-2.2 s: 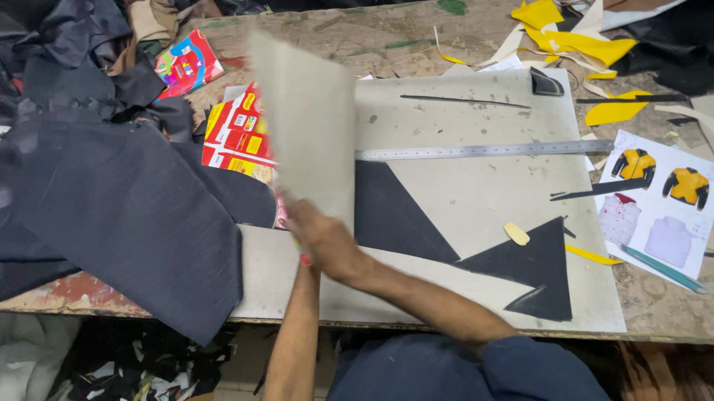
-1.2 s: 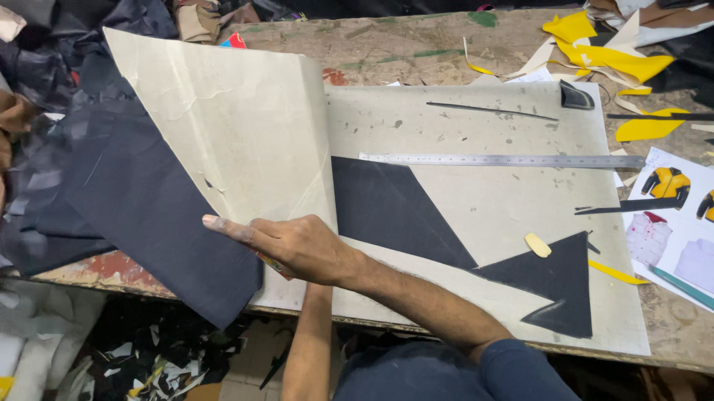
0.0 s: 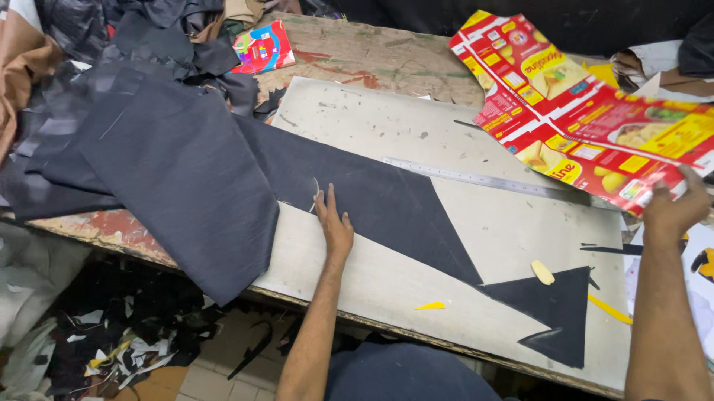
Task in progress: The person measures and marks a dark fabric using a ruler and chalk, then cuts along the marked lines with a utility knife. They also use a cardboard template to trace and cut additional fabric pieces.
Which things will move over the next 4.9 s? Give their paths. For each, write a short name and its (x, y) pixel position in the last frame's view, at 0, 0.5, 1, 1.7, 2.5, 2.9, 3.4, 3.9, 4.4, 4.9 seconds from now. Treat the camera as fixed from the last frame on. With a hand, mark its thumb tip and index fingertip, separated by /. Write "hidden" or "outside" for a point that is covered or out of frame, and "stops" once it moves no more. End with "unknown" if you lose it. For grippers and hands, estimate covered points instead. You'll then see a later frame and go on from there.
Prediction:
cardboard pattern template with red printed back: (580, 117) (582, 126) (582, 126) (582, 126) (582, 126) (582, 126) (582, 126) (582, 126) (582, 126) (595, 110)
long steel ruler: (496, 184) (500, 181) (490, 181) (538, 172) stops
pale yellow tailor's chalk: (542, 272) (542, 272) (542, 272) (542, 272) (542, 275) (527, 295) (533, 296) (542, 285) (532, 253) (532, 253)
left hand: (346, 214)/(331, 184) (374, 203)/(359, 188) (385, 206)/(396, 175) (386, 204)/(391, 175) (389, 210)/(397, 182) (396, 212)/(403, 185) (395, 214)/(403, 186) (395, 211)/(403, 181) (396, 212)/(404, 181) (400, 206)/(403, 177)
right hand: (659, 182)/(680, 166) (533, 208)/(532, 190) (506, 188)/(525, 173) (513, 201)/(516, 181) (544, 279)/(559, 263) (536, 297)/(545, 290) (543, 300)/(547, 293) (542, 288)/(550, 272) (573, 213)/(573, 193) (595, 187)/(586, 160)

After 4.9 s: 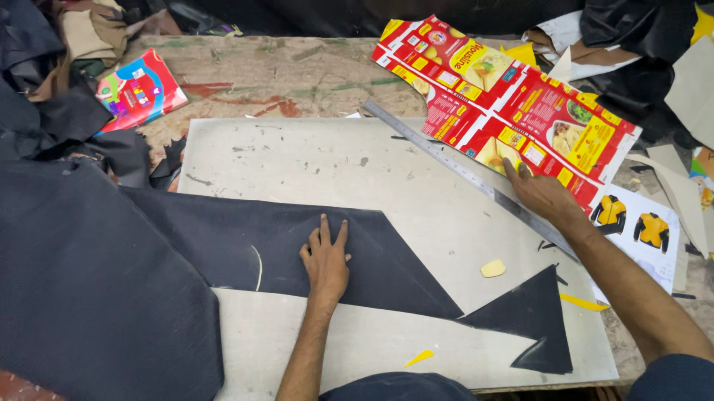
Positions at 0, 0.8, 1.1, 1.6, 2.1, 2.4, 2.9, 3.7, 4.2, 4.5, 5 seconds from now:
cardboard pattern template with red printed back: (508, 109) (400, 143) (262, 254) (263, 288) (261, 290) (265, 277) (272, 300) (255, 281) stops
long steel ruler: (474, 179) (474, 179) (474, 179) (474, 179) (474, 179) (465, 180) (459, 184) (425, 231) (431, 228) (436, 225) (447, 228)
pale yellow tailor's chalk: (493, 268) (493, 268) (493, 268) (480, 272) (470, 252) (497, 220) (541, 256) (516, 270) (528, 264) (539, 257) (553, 236)
left hand: (348, 258)/(344, 225) (324, 254)/(321, 230) (165, 308)/(150, 299) (158, 290)/(93, 260) (402, 282)/(397, 252) (443, 298)/(431, 252) (430, 259)/(424, 234) (416, 230)/(382, 212) (422, 226)/(374, 203) (422, 225)/(374, 203) (425, 224)/(381, 199)
right hand: (527, 187)/(512, 161) (498, 201)/(499, 178) (454, 290)/(450, 277) (495, 282)/(481, 259) (474, 259)/(470, 245) (500, 227)/(506, 215) (548, 256)/(544, 244) (499, 267)/(493, 271) (503, 261)/(495, 264) (505, 253)/(498, 258) (515, 235)/(505, 228)

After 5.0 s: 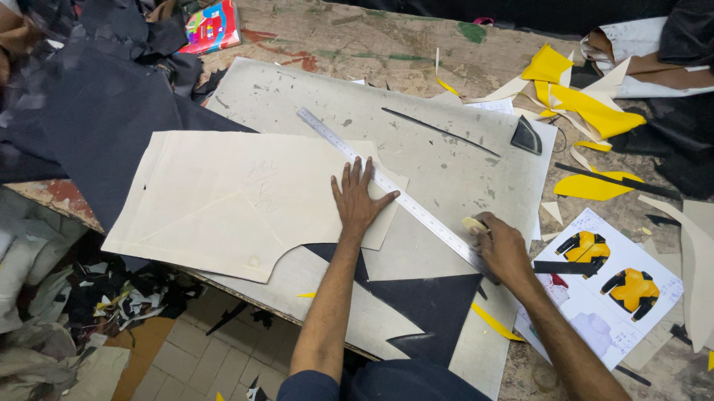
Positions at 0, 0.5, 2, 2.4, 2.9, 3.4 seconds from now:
long steel ruler: (399, 196) (399, 196) (399, 196) (385, 205) (448, 180) (423, 203)
pale yellow tailor's chalk: (474, 225) (415, 195) (485, 226) (519, 231) stops
left hand: (401, 197)/(367, 161) (402, 196)/(363, 161) (405, 198)/(359, 162) (369, 257)/(351, 218) (325, 260)/(334, 241) (235, 281)/(201, 288)
right hand: (480, 231)/(476, 222) (421, 202)/(422, 186) (494, 226)/(495, 212) (459, 258)/(465, 237) (524, 228)/(536, 214) (404, 251)/(401, 218)

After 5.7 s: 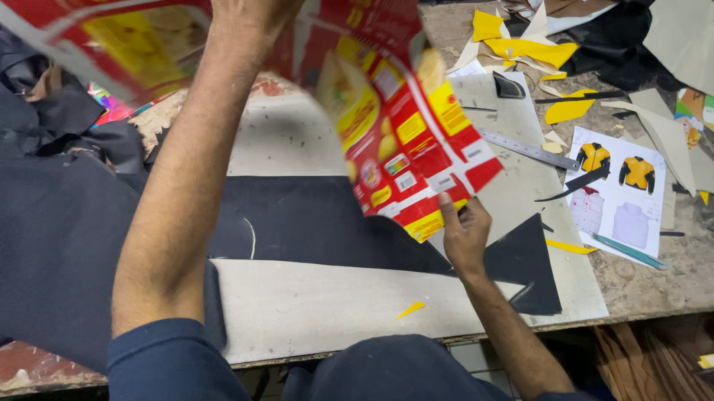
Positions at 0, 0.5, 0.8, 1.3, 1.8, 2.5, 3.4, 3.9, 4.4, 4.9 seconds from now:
cardboard pattern template with red printed back: (335, 72) (403, 92) (415, 118) (468, 151) (484, 166) (498, 183) (505, 184) (518, 185) (518, 186) (514, 190)
right hand: (437, 198)/(436, 192) (487, 210)/(489, 169) (454, 201)/(469, 181) (475, 205)/(504, 193) (483, 225)/(503, 218) (506, 242)/(531, 239) (507, 246)/(525, 245) (520, 230)/(527, 229) (505, 243)/(518, 243) (498, 251)/(513, 251)

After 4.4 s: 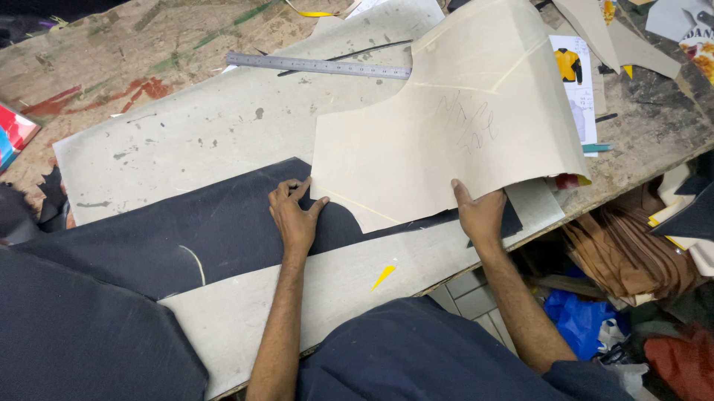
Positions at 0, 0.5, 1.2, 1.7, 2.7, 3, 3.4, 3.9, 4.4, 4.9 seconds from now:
cardboard pattern template with red printed back: (452, 120) (449, 125) (435, 124) (441, 126) (442, 124) (445, 124) (450, 124) (450, 130) (456, 128) (471, 132)
left hand: (329, 203)/(309, 182) (328, 204)/(308, 182) (319, 202)/(307, 190) (319, 198)/(309, 188) (320, 195)/(311, 184) (322, 195)/(303, 177) (324, 197)/(284, 171) (324, 198)/(309, 177) (373, 220)/(334, 187) (376, 221)/(336, 187)
right hand: (455, 183)/(467, 178) (451, 191)/(465, 185) (444, 192)/(462, 184) (447, 195)/(463, 188) (447, 196)/(461, 191) (449, 196)/(462, 191) (451, 196)/(463, 193) (451, 199)/(464, 192) (453, 198)/(463, 189) (508, 191)/(510, 184)

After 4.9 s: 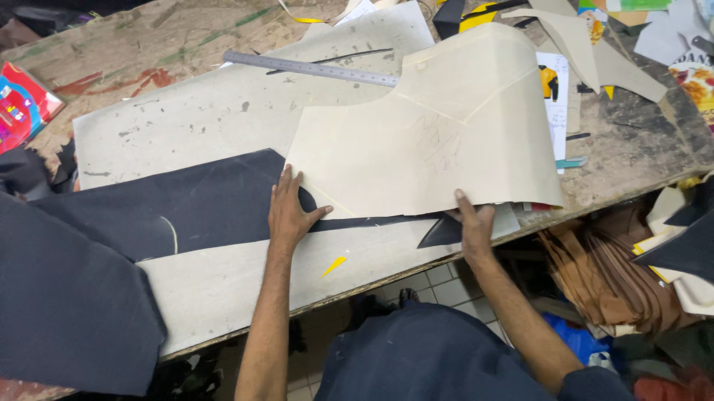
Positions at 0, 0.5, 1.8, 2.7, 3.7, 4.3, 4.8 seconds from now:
cardboard pattern template with red printed back: (430, 134) (476, 88) (435, 138) (446, 139) (440, 144) (434, 145) (428, 143)
teal utility knife: (571, 164) (571, 164) (436, 215) (432, 194) (398, 197) (329, 208) (320, 208)
left hand: (332, 210)/(299, 174) (334, 210)/(303, 175) (328, 202)/(293, 169) (323, 196)/(298, 170) (328, 205)/(297, 174) stops
right hand: (461, 194)/(470, 189) (486, 167)/(503, 129) (452, 221)/(435, 211) (413, 199)/(396, 183) (399, 209)/(392, 192) (340, 212)/(326, 208) (338, 212)/(324, 209)

